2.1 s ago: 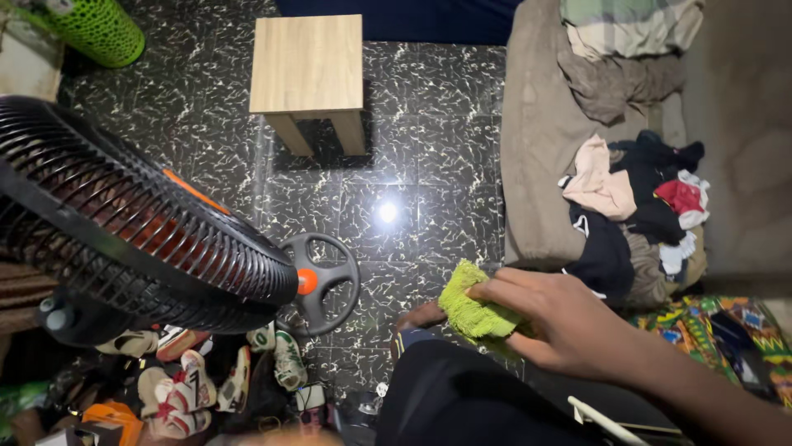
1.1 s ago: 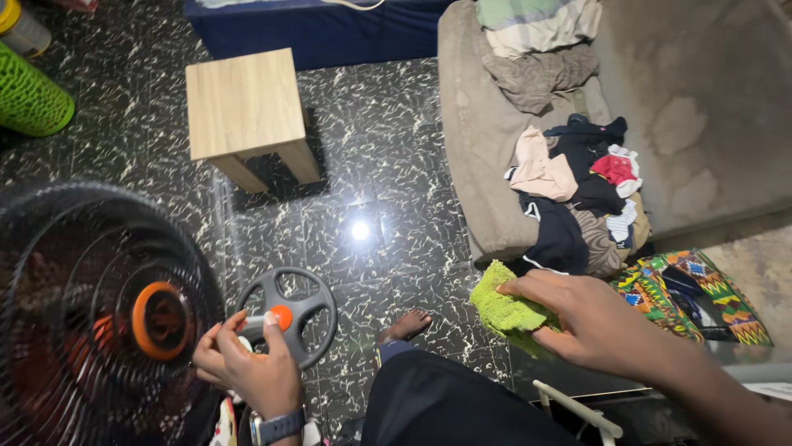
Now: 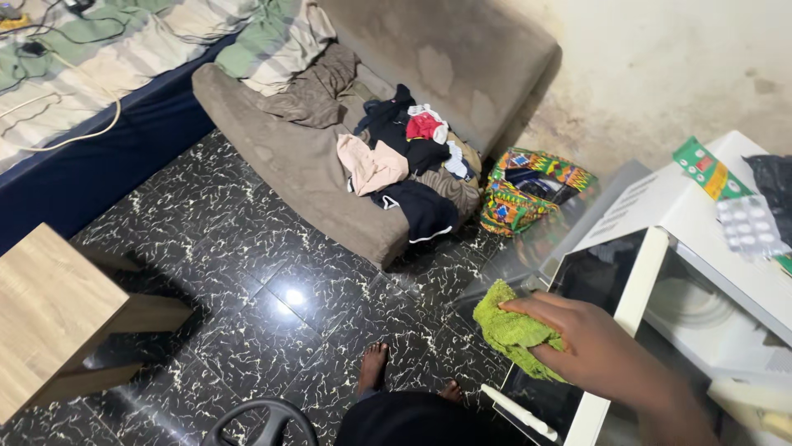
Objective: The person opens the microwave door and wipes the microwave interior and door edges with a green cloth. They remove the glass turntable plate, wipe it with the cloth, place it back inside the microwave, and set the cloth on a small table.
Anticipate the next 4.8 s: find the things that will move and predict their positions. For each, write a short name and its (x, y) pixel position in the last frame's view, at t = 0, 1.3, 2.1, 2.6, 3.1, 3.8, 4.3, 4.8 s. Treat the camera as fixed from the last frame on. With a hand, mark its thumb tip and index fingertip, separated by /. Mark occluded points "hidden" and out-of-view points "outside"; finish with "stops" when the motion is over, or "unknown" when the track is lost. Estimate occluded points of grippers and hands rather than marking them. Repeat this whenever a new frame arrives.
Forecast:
green cloth: (512, 330) (672, 270) (780, 386) (693, 370) (667, 339) (648, 331) outside outside
white microwave door: (594, 332) (587, 346) (611, 347) (609, 344) (601, 339) (608, 343) (619, 348) (623, 352)
left hand: (274, 438)/(244, 431) (571, 346)/(587, 276) (578, 347)/(592, 277) (566, 343)/(589, 276) (560, 335)/(587, 289) (563, 336)/(589, 292) stops
right hand: (538, 353)/(502, 303) (647, 281)/(683, 274) (756, 384)/outside (677, 367)/(717, 382) (661, 332)/(686, 338) (626, 335)/(662, 331) outside outside

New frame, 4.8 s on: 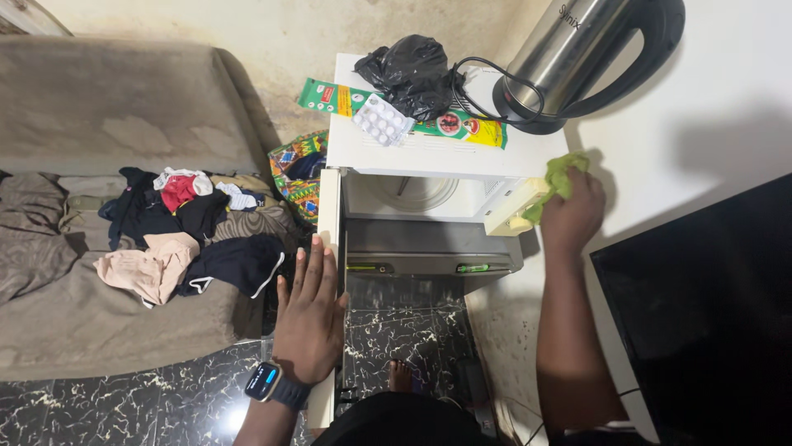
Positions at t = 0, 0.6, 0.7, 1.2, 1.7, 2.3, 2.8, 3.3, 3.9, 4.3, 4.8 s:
green cloth: (559, 180) (492, 209) (490, 210) (464, 218) (361, 218) (449, 256) (430, 297) (413, 276) (357, 235) (348, 221) (355, 228)
white microwave door: (328, 295) (330, 296) (329, 294) (323, 289) (320, 292) (313, 312) (313, 285) (313, 285) (332, 276) (344, 276) (340, 282)
left hand: (341, 297)/(326, 246) (342, 297)/(326, 246) (343, 297)/(327, 246) (341, 297)/(327, 247) (342, 299)/(327, 249) (355, 303)/(331, 251) (402, 323)/(391, 263) (363, 304)/(369, 266) (349, 278)/(325, 229) stops
right hand: (561, 194)/(568, 168) (496, 220)/(500, 193) (484, 229)/(494, 202) (450, 223)/(469, 216) (356, 220)/(364, 203) (469, 263)/(466, 246) (441, 306)/(441, 284) (418, 274)/(420, 250) (361, 265)/(358, 244) (352, 222)/(356, 210) (356, 213)/(357, 201)

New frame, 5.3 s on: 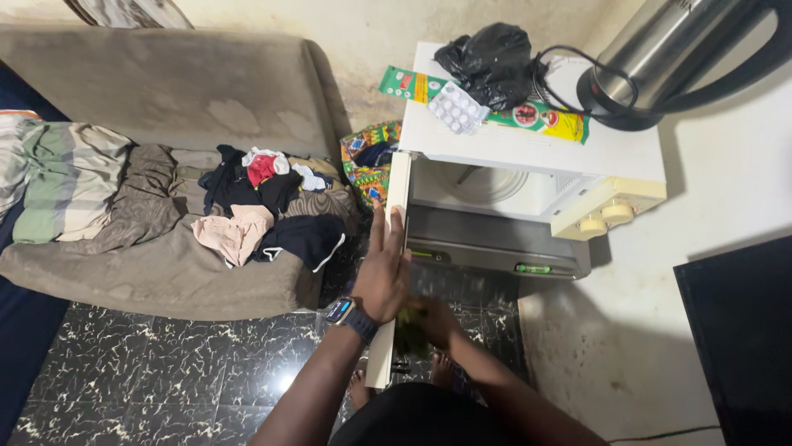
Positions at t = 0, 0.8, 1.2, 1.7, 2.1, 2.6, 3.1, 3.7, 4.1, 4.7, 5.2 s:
green cloth: (411, 325) (412, 240) (409, 198) (411, 196) (430, 271) (418, 264) (398, 237) (393, 260) (402, 346) (400, 239) (390, 253)
white microwave door: (391, 268) (381, 279) (385, 280) (386, 279) (380, 278) (356, 286) (372, 287) (380, 285) (392, 272) (413, 255) (411, 248)
left hand: (404, 254)/(392, 206) (410, 293)/(385, 246) (418, 290)/(395, 246) (437, 326)/(396, 256) (445, 332)/(410, 256) (442, 348)/(399, 259) (399, 401)/(392, 316) (386, 399)/(387, 357) (395, 323)/(376, 280) (403, 328)/(364, 270) (396, 331)/(359, 267)
right hand: (408, 316)/(400, 308) (419, 258)/(414, 244) (421, 224)/(413, 207) (417, 223)/(416, 198) (444, 298)/(437, 273) (430, 292)/(419, 268) (415, 270)/(394, 248) (406, 289)/(397, 270) (406, 359)/(399, 338) (395, 259)/(402, 240) (391, 264)/(393, 260)

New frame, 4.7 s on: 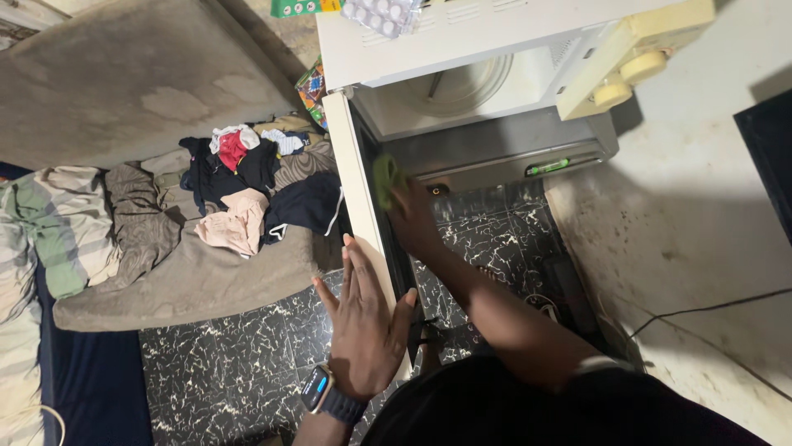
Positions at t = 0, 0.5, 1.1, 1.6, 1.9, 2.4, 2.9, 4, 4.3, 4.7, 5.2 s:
green cloth: (387, 182) (384, 199) (394, 208) (412, 231) (427, 282) (407, 205) (447, 279) (356, 306) (345, 129) (369, 314) (359, 284)
white microwave door: (374, 230) (370, 229) (372, 228) (375, 233) (370, 236) (368, 234) (355, 231) (365, 213) (366, 216) (366, 208) (362, 206)
left hand: (411, 291)/(346, 244) (404, 297)/(339, 243) (422, 284)/(348, 229) (408, 284)/(351, 222) (401, 279)/(347, 215) (398, 276)/(349, 212) (387, 295)/(332, 226) (329, 296)/(342, 280) (332, 299)/(348, 279) (314, 304)/(333, 275) (310, 306)/(331, 279)
right hand: (390, 206)/(390, 182) (388, 211)/(390, 206) (407, 217)/(400, 193) (416, 240)/(412, 221) (427, 248)/(414, 260) (405, 200)/(403, 193) (434, 249)/(430, 255) (375, 345)/(342, 305) (338, 169)/(333, 134) (389, 359)/(363, 326) (368, 340)/(346, 310)

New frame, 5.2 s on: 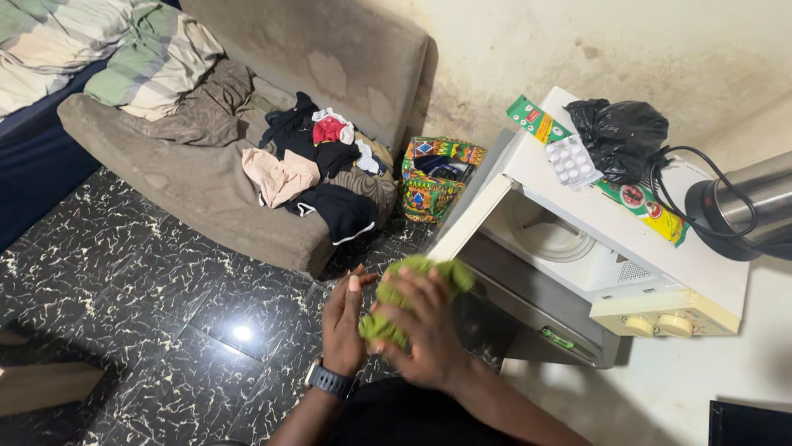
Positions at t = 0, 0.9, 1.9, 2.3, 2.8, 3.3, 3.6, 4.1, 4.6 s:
green cloth: (408, 297) (452, 218) (426, 290) (466, 205) (456, 216) (449, 224) (492, 181) (491, 195) (482, 212)
white microwave door: (445, 251) (434, 263) (443, 259) (427, 271) (434, 260) (443, 256) (443, 263) (446, 269) (444, 271)
left hand: (353, 281)/(372, 277) (371, 294)/(369, 266) (415, 321)/(394, 250) (411, 320)/(394, 250) (409, 328)/(396, 255) (435, 313)/(425, 248) (461, 303)/(466, 229) (468, 307)/(471, 230) (467, 308)/(469, 228)
right hand: (380, 341)/(381, 306) (449, 232)/(454, 200) (404, 323)/(404, 293) (451, 222)/(457, 199) (451, 229)/(455, 202) (438, 242)/(442, 215) (486, 203)/(490, 177) (485, 209)/(490, 185) (479, 222)/(482, 198)

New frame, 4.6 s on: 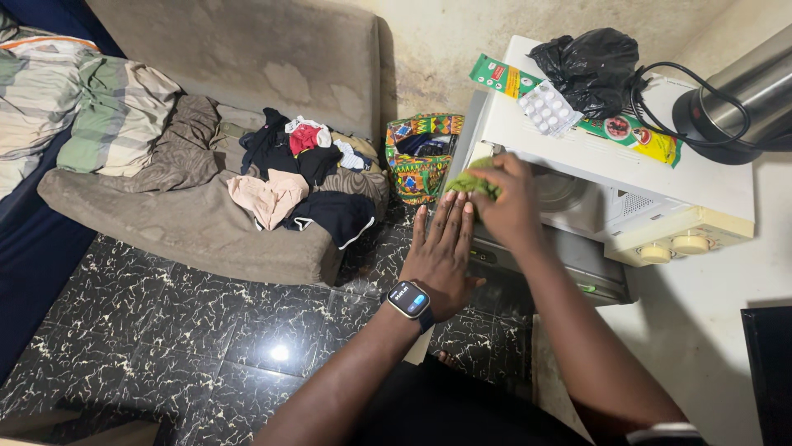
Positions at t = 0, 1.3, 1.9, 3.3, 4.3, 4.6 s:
green cloth: (474, 181) (480, 192) (479, 193) (434, 273) (449, 226) (474, 201)
white microwave door: (450, 250) (442, 250) (446, 250) (431, 244) (435, 248) (441, 250)
left hand: (483, 280)/(465, 202) (482, 280)/(457, 206) (484, 281)/(459, 206) (459, 258)/(449, 205) (466, 263)/(451, 208) (474, 265)/(457, 207)
right hand: (473, 192)/(471, 167) (481, 183)/(486, 182) (481, 176)/(487, 174) (426, 291)/(432, 265) (455, 213)/(454, 212) (477, 195)/(481, 181)

